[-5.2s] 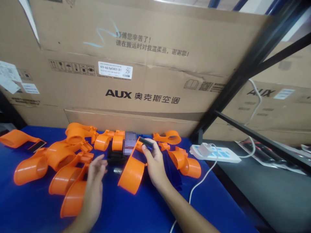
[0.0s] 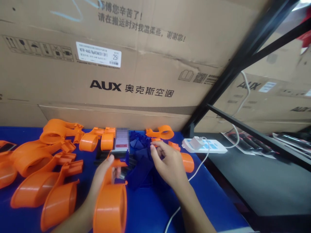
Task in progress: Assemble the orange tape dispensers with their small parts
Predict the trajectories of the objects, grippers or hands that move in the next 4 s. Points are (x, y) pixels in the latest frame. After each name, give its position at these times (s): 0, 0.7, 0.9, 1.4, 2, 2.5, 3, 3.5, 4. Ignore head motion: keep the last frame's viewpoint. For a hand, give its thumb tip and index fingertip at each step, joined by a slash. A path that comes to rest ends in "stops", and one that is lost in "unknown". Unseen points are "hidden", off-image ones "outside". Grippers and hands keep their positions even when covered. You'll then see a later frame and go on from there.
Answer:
orange tape dispenser: (111, 199) (120, 199) (120, 201) (123, 200) (120, 195) (118, 198) (118, 199) (123, 205) (123, 205)
small blue triangular piece: (127, 157) (129, 160) (129, 160) (128, 157) (123, 154) (123, 156) (123, 157) (127, 163) (128, 165)
left hand: (114, 154)/(118, 161) (121, 157)/(123, 158) (123, 159)/(123, 161) (121, 156)/(122, 160) (118, 162)/(117, 155) unknown
right hand: (151, 147)/(150, 145) (130, 165)/(128, 151) (130, 167)/(127, 152) (129, 165)/(126, 150) (133, 164)/(126, 150) (134, 166)/(126, 153) (135, 166)/(126, 154) (130, 169)/(126, 155) (132, 169)/(127, 154)

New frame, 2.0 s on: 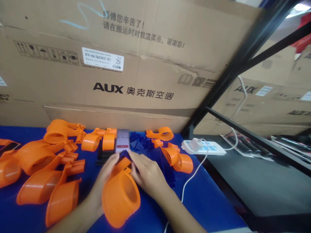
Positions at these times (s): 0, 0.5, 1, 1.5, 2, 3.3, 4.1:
orange tape dispenser: (121, 193) (120, 196) (120, 197) (124, 202) (125, 202) (121, 206) (111, 193)
black plastic strip: hidden hidden hidden (121, 160) (121, 160) (125, 163) (131, 155)
small blue triangular piece: (124, 154) (125, 156) (125, 156) (129, 162) (130, 165) (148, 144) hidden
serrated metal blade: hidden hidden hidden hidden hidden (124, 160) (109, 152)
right hand: (134, 163)/(127, 150) (135, 166)/(127, 152) (136, 166)/(127, 153) (131, 168)/(127, 155) (133, 169)/(129, 153) (154, 144)/(151, 138) (136, 158)/(135, 155)

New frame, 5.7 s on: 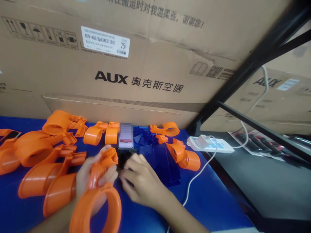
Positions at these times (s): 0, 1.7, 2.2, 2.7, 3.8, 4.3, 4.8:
orange tape dispenser: (97, 199) (99, 195) (88, 182) hidden (78, 174) stops
orange tape dispenser: (4, 134) hidden outside (81, 121) (131, 177) (121, 176) (121, 176)
black plastic strip: (12, 137) hidden (2, 126) (115, 104) (137, 139) (126, 137) (127, 138)
right hand: (123, 174)/(123, 177) (101, 204)/(100, 175) (88, 196)/(94, 165) unknown

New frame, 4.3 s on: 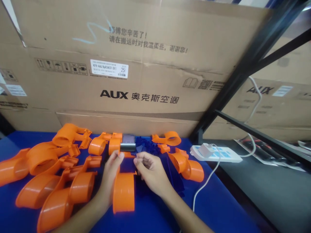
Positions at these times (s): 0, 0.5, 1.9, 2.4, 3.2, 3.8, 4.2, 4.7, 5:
orange tape dispenser: (123, 186) (124, 186) (124, 188) (120, 188) (127, 201) (140, 203) (144, 200) (130, 194) (129, 196)
black plastic strip: (128, 148) (129, 148) (129, 149) (125, 146) (139, 158) (141, 159) (141, 156) (131, 152) (130, 154)
right hand: (135, 157)/(135, 161) (135, 159)/(137, 165) (138, 161)/(142, 171) (133, 160)/(138, 172) (167, 150)/(166, 150) (166, 152)/(165, 153) (163, 154)/(162, 150) (142, 164)/(140, 147) (139, 163)/(138, 148)

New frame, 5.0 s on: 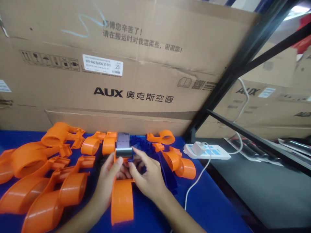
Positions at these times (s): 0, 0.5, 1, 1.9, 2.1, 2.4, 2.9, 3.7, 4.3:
orange tape dispenser: (122, 195) (123, 200) (123, 202) (124, 195) (129, 197) (129, 198) (124, 202) (116, 203) (119, 204)
small blue triangular piece: (132, 155) (133, 159) (133, 159) (126, 153) (128, 155) (129, 156) (130, 159) (148, 155) (158, 145)
left hand: (124, 157)/(124, 153) (127, 157)/(123, 170) (127, 158)/(123, 170) (124, 152)/(129, 155) unknown
right hand: (132, 162)/(131, 147) (133, 166)/(131, 154) (135, 166)/(130, 154) (133, 162)/(128, 149) (133, 165)/(128, 151) (131, 167)/(129, 153) (132, 165)/(129, 153) (147, 152)/(142, 153) (157, 143)/(156, 140)

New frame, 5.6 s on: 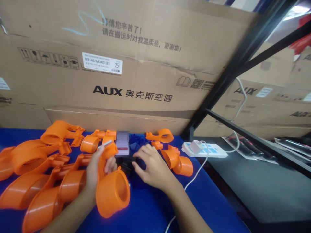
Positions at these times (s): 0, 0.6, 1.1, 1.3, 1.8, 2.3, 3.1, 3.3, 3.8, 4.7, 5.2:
orange tape dispenser: (112, 186) (113, 188) (116, 189) (118, 189) (118, 188) (125, 200) (126, 202) (126, 200) (125, 199) (98, 199) (99, 200)
black plastic strip: (130, 159) (126, 159) (128, 156) (129, 149) (125, 139) (123, 135) hidden hidden hidden hidden hidden
serrated metal blade: (105, 144) (108, 145) (113, 146) (114, 147) (113, 146) (126, 157) (126, 158) (124, 156) (127, 156) (124, 182) hidden
left hand: (105, 144)/(109, 157) (107, 145)/(107, 167) (113, 147)/(112, 167) (116, 149)/(115, 165) (115, 149)/(112, 170) (126, 160)/(124, 174) (126, 159)/(126, 175) (123, 158)/(124, 172) (127, 160)/(126, 170) (94, 148)/(104, 156) (93, 150)/(105, 158)
right hand: (135, 160)/(134, 158) (131, 162)/(131, 160) (134, 155)/(133, 154) (136, 153)/(133, 150) (135, 149)/(133, 144) (126, 135)/(127, 135) (129, 137)/(128, 140) (133, 153)/(130, 149) (132, 154)/(132, 157) (127, 177)/(127, 180) (113, 189)/(115, 189)

